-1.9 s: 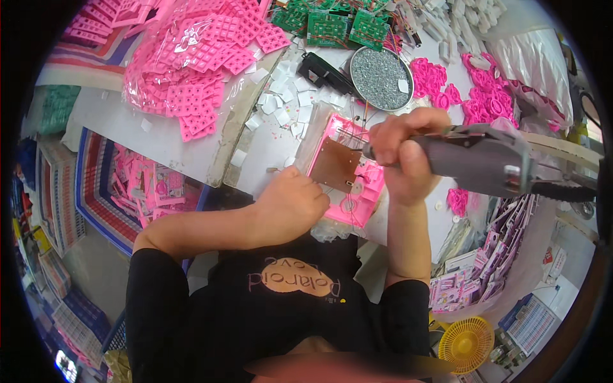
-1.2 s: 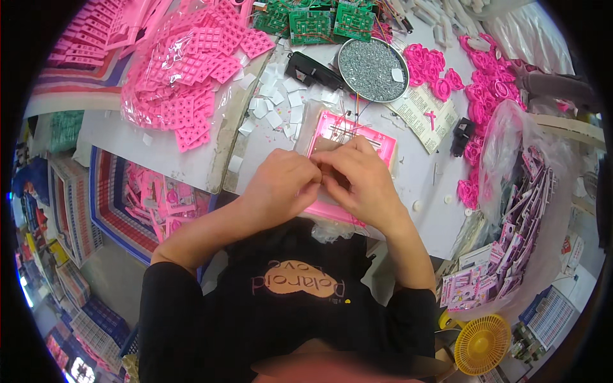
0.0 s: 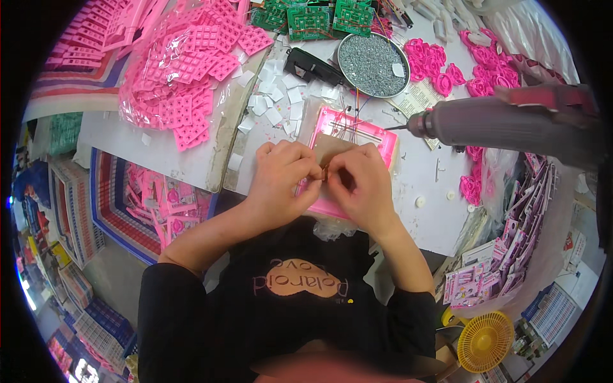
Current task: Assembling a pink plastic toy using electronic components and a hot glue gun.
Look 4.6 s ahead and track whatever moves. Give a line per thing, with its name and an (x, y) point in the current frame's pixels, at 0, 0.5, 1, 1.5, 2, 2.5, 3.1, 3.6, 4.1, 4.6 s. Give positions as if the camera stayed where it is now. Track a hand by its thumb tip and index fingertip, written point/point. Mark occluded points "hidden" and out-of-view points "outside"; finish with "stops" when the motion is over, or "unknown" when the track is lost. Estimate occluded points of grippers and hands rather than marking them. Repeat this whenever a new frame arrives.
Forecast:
left hand: (312, 183)/(314, 179) (320, 186)/(322, 182) (317, 181)/(321, 175) (316, 189)/(321, 180) (290, 172)/(287, 151) (319, 163)/(315, 159) (337, 211)/(343, 199) (331, 221)/(338, 212) (338, 140)/(332, 125) (343, 126)/(349, 101)
right hand: (333, 174)/(333, 162) (331, 188)/(335, 175) (324, 196)/(327, 190) (324, 205)/(325, 195) (323, 212)/(320, 191) (318, 218)/(310, 187) (351, 215)/(353, 204) (356, 226)/(354, 219) (359, 222)/(358, 211) (349, 133)/(362, 135)

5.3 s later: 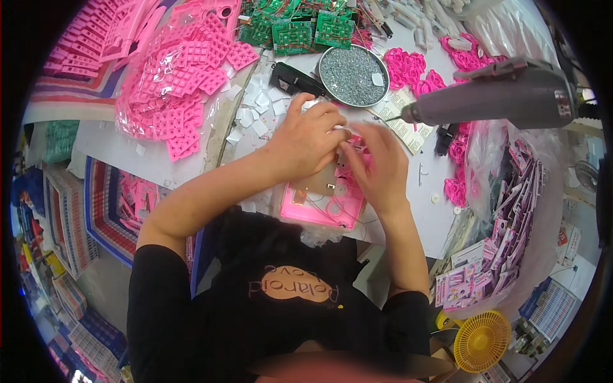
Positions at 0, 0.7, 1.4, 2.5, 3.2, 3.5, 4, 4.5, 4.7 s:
left hand: (330, 147)/(343, 136) (336, 160)/(339, 154) (337, 156)/(336, 146) (338, 149)/(333, 147) (317, 136)/(315, 127) (350, 148)/(344, 140) (302, 151)/(296, 137) (325, 149)/(325, 142) (322, 151)/(321, 147)
right hand: (349, 146)/(354, 132) (340, 188)/(346, 184) (349, 179)/(355, 174) (350, 177)/(345, 161) (345, 178)/(342, 158) (346, 178)/(343, 157) (344, 179)/(343, 160) (343, 152)/(343, 148) (341, 156)/(342, 145)

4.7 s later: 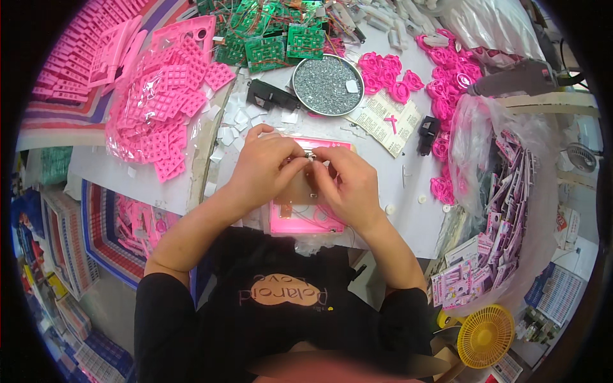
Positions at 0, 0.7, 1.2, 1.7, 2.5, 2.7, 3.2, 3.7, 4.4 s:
white plastic battery holder: hidden hidden (360, 175) (311, 187) (308, 181) (311, 179) (308, 184) stops
left hand: (301, 163)/(298, 158) (296, 175)/(298, 171) (287, 169)/(288, 165) (292, 172)/(295, 166) (288, 162)/(291, 158) (290, 170)/(294, 165) (285, 175)/(286, 172) (288, 184)/(282, 178) (286, 171)/(297, 166)
right hand: (318, 166)/(319, 155) (393, 41)/(410, 34) (383, 169)/(373, 153) (306, 200)/(308, 156) (315, 201)/(315, 167) (316, 198)/(315, 164) (313, 200)/(305, 170) (311, 197)/(302, 180) (312, 201)/(307, 169)

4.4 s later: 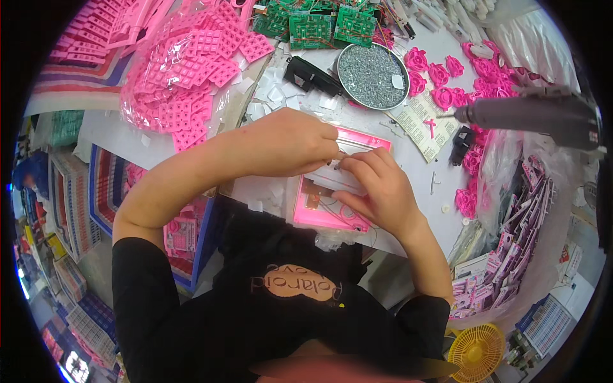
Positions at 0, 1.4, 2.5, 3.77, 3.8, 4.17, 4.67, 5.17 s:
grey electric screwdriver: (532, 116) (532, 116) (532, 116) (473, 241) (474, 235) (454, 219) (440, 219) (518, 96)
white plastic battery holder: (335, 178) (333, 178) (340, 174) (343, 175) (343, 174) (342, 174) (336, 177) (348, 149)
left hand: (320, 161)/(332, 157) (329, 167)/(319, 165) (368, 84)/(363, 79) (337, 189)/(338, 168) (331, 187)/(334, 163) (324, 191)/(328, 163) (324, 189)/(328, 165) (326, 167)/(322, 127)
right hand: (342, 196)/(344, 162) (349, 196)/(346, 177) (517, 84)/(525, 63) (398, 227)/(417, 177) (397, 220)/(416, 172) (366, 193)/(381, 150) (335, 200)/(350, 160) (365, 171)/(362, 140)

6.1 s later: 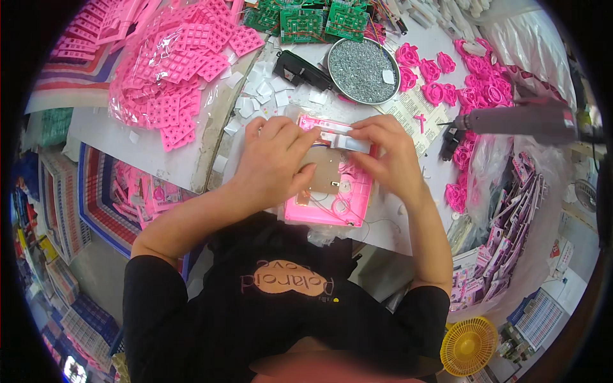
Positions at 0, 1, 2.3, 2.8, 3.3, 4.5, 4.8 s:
grey electric screwdriver: (522, 122) (496, 136) (442, 109) (526, 92) stops
pink toy panel with circuit board: (330, 172) (330, 172) (329, 176) (168, 225) hidden hidden hidden
dark pink round knob: hidden hidden hidden (440, 92) (381, 174) (338, 188) (342, 183)
pink toy panel with cutouts: (121, 17) (121, 17) (121, 17) (121, 17) (121, 17) (102, 24) (136, 6)
left hand: (310, 165)/(318, 134) (355, 126)/(354, 119) (340, 154)/(352, 132) (159, 227)/(166, 190) (366, 177)/(367, 174) outside (142, 7)/(123, 2)
right hand: (357, 156)/(356, 133) (440, 130)/(456, 79) (387, 114)/(390, 89) (427, 85)/(444, 92) (382, 185)/(392, 151) (355, 179)/(359, 168) (352, 180)/(360, 166)

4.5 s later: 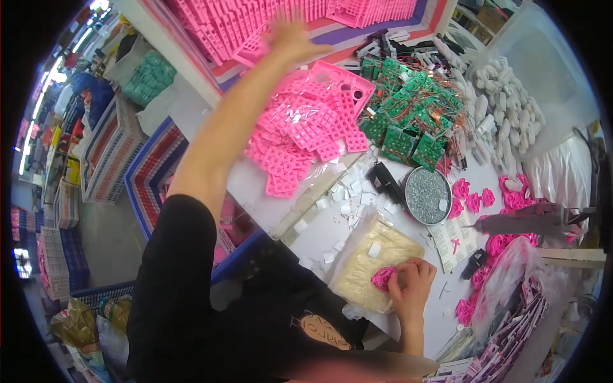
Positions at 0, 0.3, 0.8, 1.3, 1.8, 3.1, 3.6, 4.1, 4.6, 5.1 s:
pink toy panel with cutouts: (263, 43) (282, 43) (343, 157) (400, 250) (420, 263) (405, 257) (412, 252) (413, 270) (402, 268) (400, 269)
printed cartoon face card: hidden hidden (516, 322) (499, 330) (377, 267) (371, 257) (385, 255) (378, 277) hidden hidden
left hand: (338, 57)/(307, 18) (288, 50)/(272, 30) (319, 125)/(328, 98) (353, 252)/(367, 233) (360, 251)/(369, 236) (365, 209)/(375, 202) (358, 229)/(356, 236) (353, 261)/(372, 261) (352, 288)/(376, 278) (357, 290)/(377, 283)
right hand: (396, 277)/(403, 270) (393, 278)/(404, 269) (506, 316)/(518, 322) (496, 352)/(503, 345) (394, 292)/(423, 257) (373, 301)/(388, 264) (377, 296)/(392, 266) (407, 281)/(415, 256) (391, 286)/(408, 262) (444, 313)/(451, 310)

